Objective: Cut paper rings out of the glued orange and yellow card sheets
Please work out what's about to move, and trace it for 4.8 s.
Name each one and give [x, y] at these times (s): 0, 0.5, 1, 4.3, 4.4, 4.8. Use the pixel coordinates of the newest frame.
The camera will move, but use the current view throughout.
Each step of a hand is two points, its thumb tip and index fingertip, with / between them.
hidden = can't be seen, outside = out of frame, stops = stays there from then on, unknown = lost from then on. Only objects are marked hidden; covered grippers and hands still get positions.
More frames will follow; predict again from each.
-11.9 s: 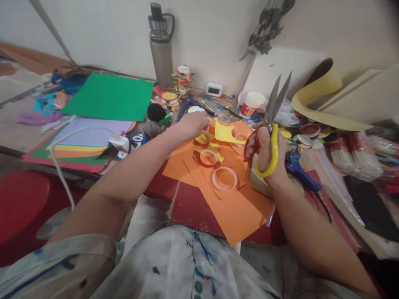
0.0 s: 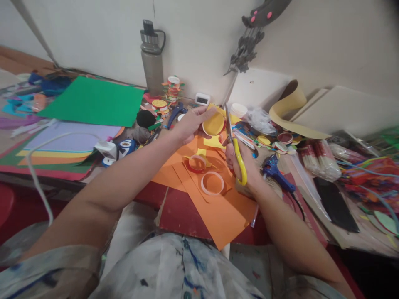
left hand: [221, 106]/[219, 113] [222, 105]/[219, 113] [223, 104]/[218, 115] [214, 106]/[213, 117] [209, 110]/[212, 117] [213, 109]/[213, 117]

